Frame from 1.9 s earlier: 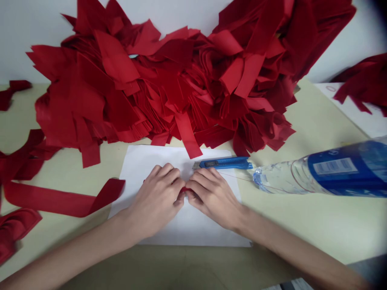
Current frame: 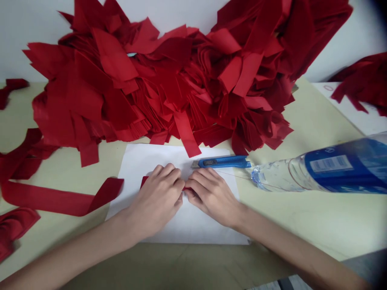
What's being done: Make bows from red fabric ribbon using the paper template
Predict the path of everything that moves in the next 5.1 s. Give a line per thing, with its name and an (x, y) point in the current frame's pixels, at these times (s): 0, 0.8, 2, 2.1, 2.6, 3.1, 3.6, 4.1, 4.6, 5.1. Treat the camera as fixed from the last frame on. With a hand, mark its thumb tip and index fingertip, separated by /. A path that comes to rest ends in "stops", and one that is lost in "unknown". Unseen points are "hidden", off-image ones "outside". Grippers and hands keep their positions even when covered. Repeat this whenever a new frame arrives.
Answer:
red ribbon bow: (183, 188) (181, 187) (184, 187) (185, 187) (175, 173) (175, 170) (188, 184) (191, 187) stops
thin red thread: (235, 175) (235, 175) (235, 175) (235, 175) (228, 180) (221, 186) (203, 187) (194, 190) stops
left hand: (180, 187)/(182, 192) (179, 187)/(181, 187) (179, 186)/(182, 192) (179, 186)/(182, 192) (173, 174)/(178, 180) (173, 172)/(176, 176) (189, 186)/(194, 188) (193, 188)/(192, 195) (196, 188)/(203, 188) (196, 193)/(195, 197)
right hand: (188, 187)/(188, 190) (188, 188)/(188, 190) (207, 179)/(203, 176) (236, 168)/(228, 163) (226, 175)/(224, 172) (225, 184)/(220, 186) (208, 186)/(201, 191) (197, 188)/(195, 193) (199, 186)/(197, 193) (199, 185)/(201, 192)

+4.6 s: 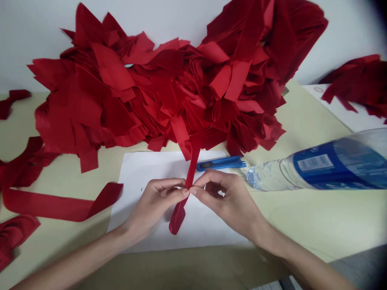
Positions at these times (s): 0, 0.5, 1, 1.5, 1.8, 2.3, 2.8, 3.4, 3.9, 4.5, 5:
red ribbon bow: (187, 188) (188, 189) (186, 189) (189, 196) (208, 254) (191, 198) (194, 202) (190, 196) (198, 236) (187, 184) (188, 197)
thin red thread: (190, 190) (190, 190) (191, 189) (200, 197) (199, 200) (198, 207) (196, 209) (198, 206) (195, 204) (191, 201) (199, 196)
left hand: (191, 190)/(198, 189) (192, 195)/(190, 198) (190, 189)/(190, 194) (191, 199)/(197, 207) (204, 264)/(213, 266) (194, 200)/(194, 206) (196, 206)/(196, 210) (194, 200)/(195, 207) (192, 237)/(193, 239) (183, 194)/(186, 202) (188, 195)/(190, 201)
right hand: (194, 188)/(193, 195) (195, 187)/(196, 194) (193, 188)/(192, 193) (203, 194)/(205, 203) (214, 232)/(210, 228) (209, 206)/(202, 213) (205, 217)/(203, 224) (211, 211)/(209, 218) (208, 205)/(209, 214) (206, 212)/(206, 220) (208, 194)/(207, 202)

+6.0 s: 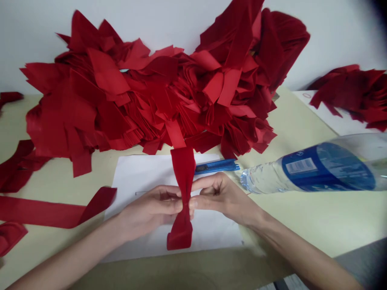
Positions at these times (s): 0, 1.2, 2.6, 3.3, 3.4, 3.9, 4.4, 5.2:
red ribbon bow: (186, 202) (179, 200) (156, 180) (158, 183) (159, 183) (161, 179) (159, 171) (173, 190)
blue utility knife: (213, 167) (213, 167) (213, 164) (190, 186) (191, 185) (197, 188) (219, 165) (201, 180)
thin red thread: hidden (186, 198) (188, 184) (165, 181) (166, 180) hidden hidden hidden
left hand: (188, 203)/(193, 209) (181, 198)/(181, 198) (161, 176)/(160, 183) (162, 182)/(160, 187) (164, 180)/(159, 187) (167, 174)/(165, 182) (164, 164)/(167, 169) (176, 185)/(183, 187)
right hand: (188, 209)/(178, 199) (185, 200)/(193, 200) (214, 153)/(203, 163) (179, 182)/(185, 195) (180, 180)/(185, 194) (183, 185)/(178, 180) (203, 160)/(199, 157) (181, 181)/(182, 188)

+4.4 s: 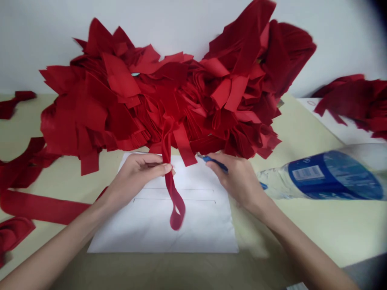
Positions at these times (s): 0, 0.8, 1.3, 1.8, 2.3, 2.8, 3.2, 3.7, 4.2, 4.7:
red ribbon bow: (168, 172) (182, 191) (184, 186) (179, 185) (183, 185) (182, 185) (182, 186) (183, 183) (181, 178) (177, 178)
blue utility knife: (226, 168) (210, 183) stops
left hand: (173, 165)/(176, 170) (185, 186)/(192, 188) (185, 180)/(183, 194) (186, 190)/(184, 188) (183, 179)/(184, 188) (184, 180)/(184, 185) (185, 182)/(187, 181) (183, 180)/(180, 181) (185, 185)/(184, 178) (174, 183)/(178, 175)
right hand: (211, 163)/(206, 160) (190, 183)/(191, 189) (189, 180)/(189, 188) (185, 180)/(184, 184) (188, 179)/(186, 182) (186, 181)/(185, 184) (187, 182)/(188, 186) (188, 179)/(189, 183) (185, 176)/(187, 179) (198, 174)/(199, 173)

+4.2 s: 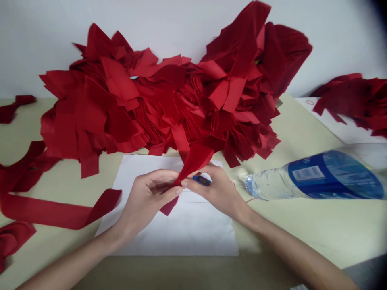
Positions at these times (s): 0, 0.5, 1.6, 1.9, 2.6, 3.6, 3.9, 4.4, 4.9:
red ribbon bow: (180, 181) (176, 181) (182, 171) (181, 175) (184, 177) (186, 196) (187, 197) (182, 196) (183, 196)
white paper template: (171, 202) (171, 202) (171, 202) (171, 202) (171, 202) (171, 202) (171, 202) (179, 207) (178, 208)
left hand: (184, 188)/(183, 181) (172, 186)/(177, 178) (146, 173)/(148, 166) (147, 175)/(148, 170) (147, 181)/(149, 174) (150, 185)/(156, 189) (148, 190)/(153, 188) (192, 234)/(186, 204) (182, 229)/(184, 203)
right hand: (184, 179)/(185, 182) (196, 176)/(197, 176) (213, 166)/(217, 169) (210, 169)/(211, 170) (210, 169)/(215, 167) (216, 186)/(207, 181) (216, 192)/(204, 187) (215, 191)/(203, 186) (224, 188)/(217, 187)

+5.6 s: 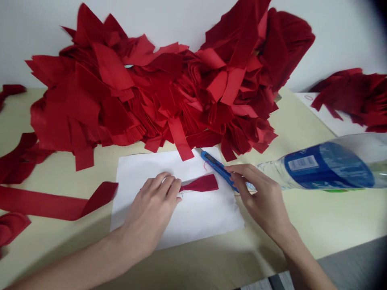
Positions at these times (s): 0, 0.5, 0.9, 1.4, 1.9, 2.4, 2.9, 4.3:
red ribbon bow: (181, 188) (184, 188) (181, 186) (187, 192) (193, 221) (179, 182) (179, 184) (184, 190)
thin red thread: (206, 166) (206, 166) (206, 166) (206, 166) (206, 166) (189, 191) (187, 189) (185, 188)
left hand: (178, 193)/(180, 186) (180, 187)/(183, 189) (180, 188)/(183, 189) (176, 199)/(183, 196) unknown
right hand: (235, 175)/(225, 172) (194, 189)/(189, 177) (196, 181)/(191, 180) (187, 197)/(184, 196) (193, 211)/(192, 215) (193, 184)/(193, 193) (191, 190)/(192, 185) (204, 197)/(201, 195)

